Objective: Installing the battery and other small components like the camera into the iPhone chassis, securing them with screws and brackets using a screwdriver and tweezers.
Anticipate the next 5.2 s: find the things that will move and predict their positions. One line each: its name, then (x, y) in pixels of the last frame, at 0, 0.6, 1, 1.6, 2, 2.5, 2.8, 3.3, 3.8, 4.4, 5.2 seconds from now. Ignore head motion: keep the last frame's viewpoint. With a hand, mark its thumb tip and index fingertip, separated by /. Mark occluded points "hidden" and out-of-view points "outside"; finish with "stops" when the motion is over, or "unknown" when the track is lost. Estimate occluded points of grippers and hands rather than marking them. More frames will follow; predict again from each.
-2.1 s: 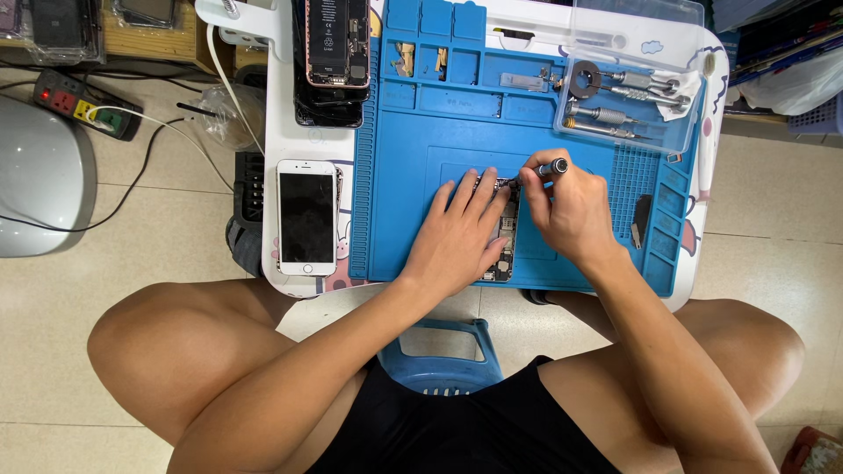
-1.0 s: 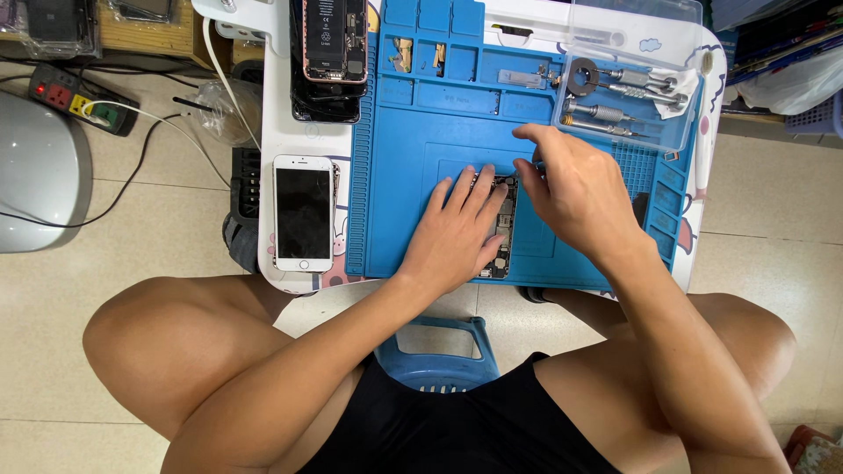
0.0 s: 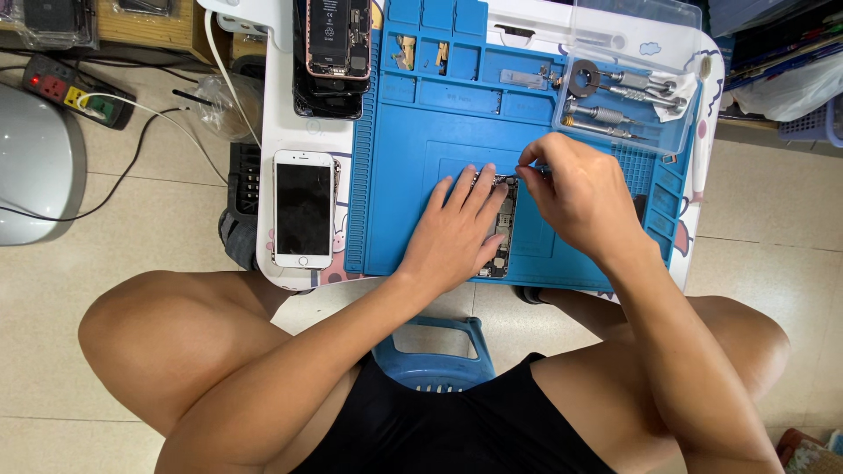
blue precision screwdriver: (537, 170) (535, 171) (535, 169) (534, 170) (540, 168) (539, 167) (541, 168) (563, 159) (575, 163) (574, 164) (605, 159)
left hand: (504, 236)/(505, 188) (502, 237)/(503, 181) (449, 269)/(481, 172) (451, 265)/(479, 176) (474, 245)/(478, 177) (474, 225)/(480, 176) (473, 226)/(481, 179) (477, 225)/(481, 179) (506, 205)/(497, 162) (533, 201)/(523, 154) (536, 209)/(523, 160)
right hand: (530, 166)/(529, 162) (530, 174)/(529, 164) (525, 170)/(524, 157) (517, 173)/(522, 149) (526, 167)/(527, 153) (526, 173)/(530, 152) (531, 175)/(532, 155) (552, 156)/(565, 145) (568, 151)/(569, 157) (569, 155)/(571, 157) (595, 145)/(605, 143)

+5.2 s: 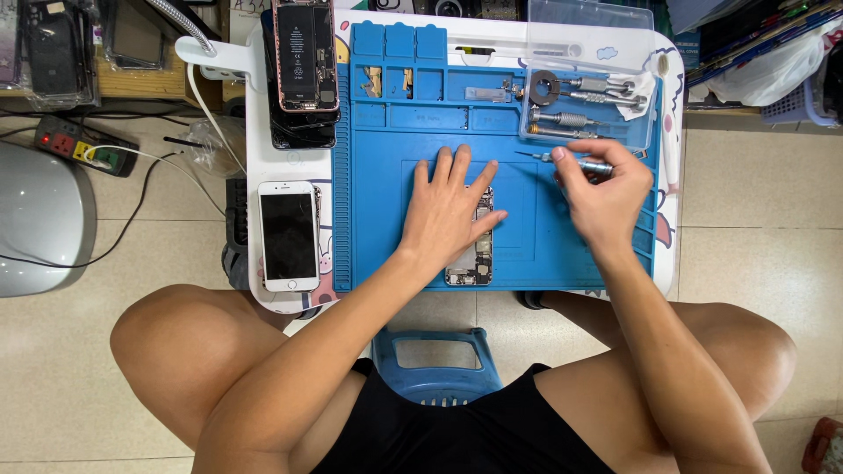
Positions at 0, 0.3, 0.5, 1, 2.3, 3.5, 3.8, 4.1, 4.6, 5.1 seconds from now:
blue precision screwdriver: (566, 161) (674, 104) (603, 137) (605, 135) (466, 185) (426, 196) stops
metal tweezers: hidden (573, 209) (573, 209) (573, 209) (568, 201) (555, 172) (545, 166) (541, 165) (548, 148) (543, 145)
left hand: (509, 215)/(493, 169) (507, 218)/(492, 163) (482, 191)/(479, 171) (491, 203)/(466, 210) (465, 196)/(463, 182) (450, 219)/(440, 190) stops
right hand: (555, 149)/(565, 145) (665, 99)/(655, 107) (598, 143)/(599, 126) (606, 139)/(608, 128) (572, 195)/(588, 192) (521, 162)/(525, 161) (511, 158)/(513, 157) (509, 156)/(511, 154) (517, 136)/(515, 137) (510, 134)/(510, 134)

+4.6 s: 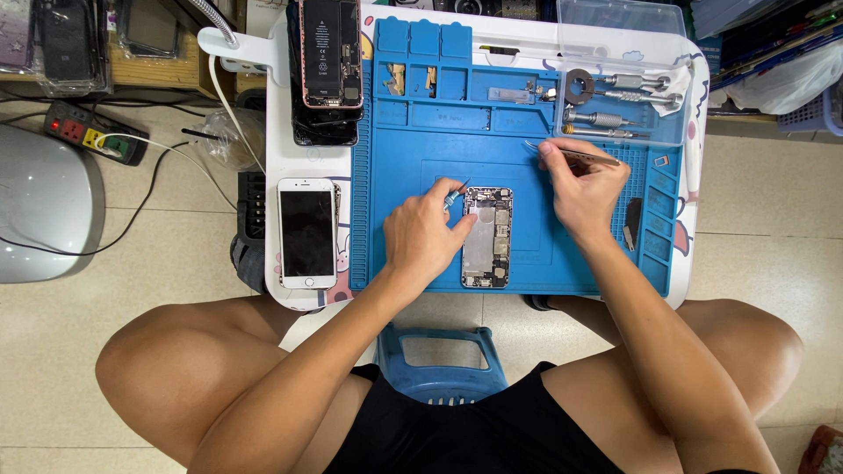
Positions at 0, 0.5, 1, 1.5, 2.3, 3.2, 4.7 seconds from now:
blue precision screwdriver: (450, 199) (451, 199) (437, 186) (431, 188) (420, 207) stops
metal tweezers: (576, 154) (569, 151) (587, 177) (558, 214) (542, 227) (523, 245) (574, 157)
left hand: (470, 219)/(460, 189) (469, 219)/(460, 188) (440, 191)/(447, 178) (439, 199)/(434, 175) (492, 239)/(490, 208) stops
right hand: (543, 141)/(542, 142) (537, 138)/(537, 138) (554, 166)/(553, 159) (531, 203)/(531, 198) (519, 209)/(516, 205) (514, 217)/(512, 215) (544, 155)/(543, 150)

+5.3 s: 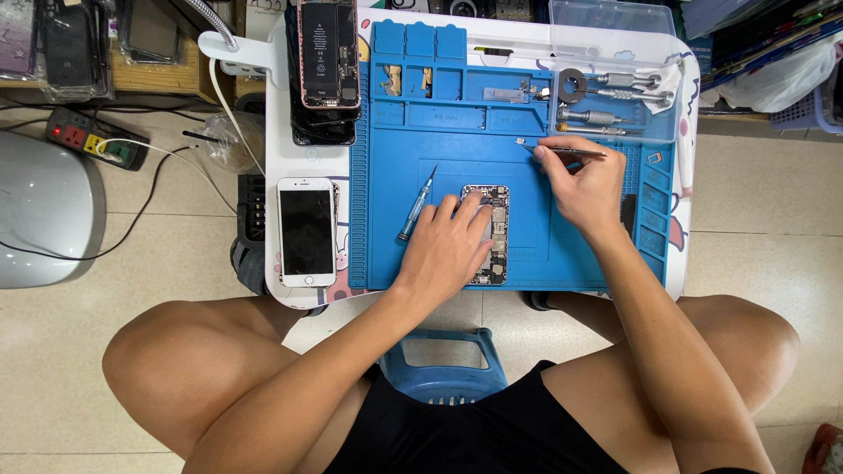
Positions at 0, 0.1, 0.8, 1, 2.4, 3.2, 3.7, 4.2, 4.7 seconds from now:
metal tweezers: (569, 153) (570, 152) (566, 151) (566, 151) (578, 195) stops
rose gold iPhone chassis with battery: (329, 51) (329, 51) (329, 51) (329, 51) (329, 41) (384, 55) (472, 169) (484, 183) (480, 185)
SIM card tray: (655, 158) (655, 158) (655, 158) (655, 158) (655, 158) hidden hidden hidden (522, 199)
left hand: (491, 242)/(487, 210) (491, 242)/(488, 210) (491, 243)/(488, 210) (491, 243)/(488, 209) (364, 80)/(313, 33) (416, 120)/(355, 64) (500, 217)/(484, 150) (519, 231)/(491, 166) (518, 229)/(474, 168)
right hand: (541, 146)/(539, 142) (541, 146)/(538, 141) (539, 145)/(535, 139) (539, 145)/(535, 138) (685, 155)/(679, 155) (656, 152)/(660, 160) (649, 152)/(659, 160) (656, 160)/(655, 160) (541, 203)/(535, 203)

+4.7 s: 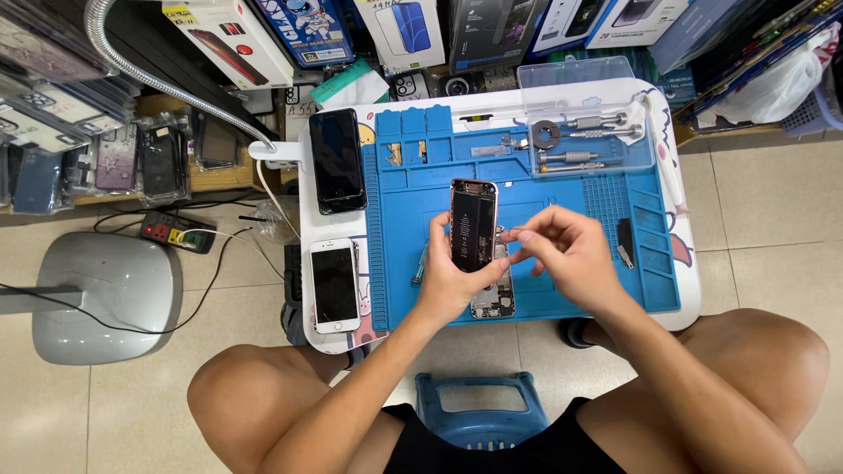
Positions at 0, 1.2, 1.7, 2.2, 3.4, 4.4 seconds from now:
rose gold iPhone chassis with battery: (473, 229) (485, 224) (504, 243) (510, 254) (516, 248) (521, 256)
left hand: (506, 262)/(464, 215) (502, 257)/(461, 210) (517, 300)/(507, 233) (519, 317)/(516, 246) (527, 305)/(515, 241) (525, 304)/(497, 247)
right hand: (519, 237)/(516, 238) (512, 236)/(514, 238) (509, 274)/(497, 188) (511, 304)/(478, 224) (536, 245)/(481, 219) (585, 226)/(490, 240)

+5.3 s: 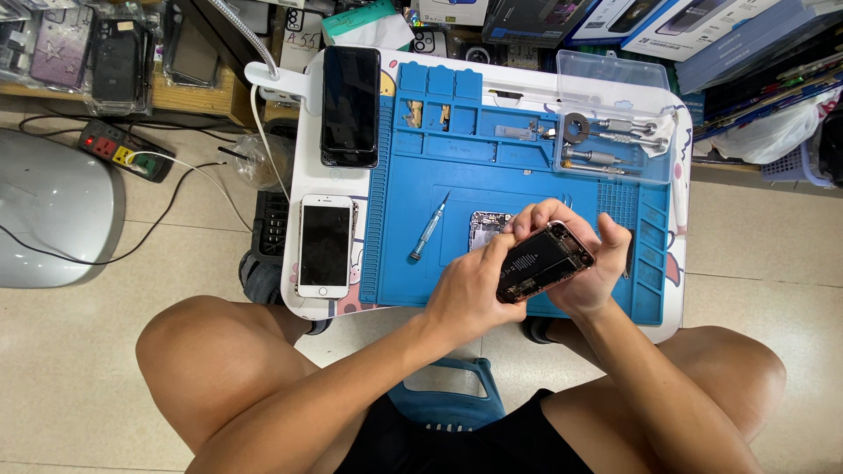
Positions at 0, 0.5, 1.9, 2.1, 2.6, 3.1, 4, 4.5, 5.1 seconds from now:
rose gold iPhone chassis with battery: (541, 262) (541, 269) (534, 273) (531, 268) (510, 239) (506, 234) (498, 235) stops
left hand: (528, 299)/(518, 249) (528, 317)/(522, 260) (515, 318)/(523, 259) (508, 296)/(524, 252) (498, 237)/(505, 228) (488, 229)/(497, 232) (483, 226)/(478, 241) (481, 227)/(472, 248) (487, 225)/(475, 241)
right hand: (608, 217)/(543, 224) (598, 232)/(541, 233) (567, 261)/(544, 240) (559, 258)/(539, 239) (529, 239)/(545, 234) (532, 236)/(538, 244) stops

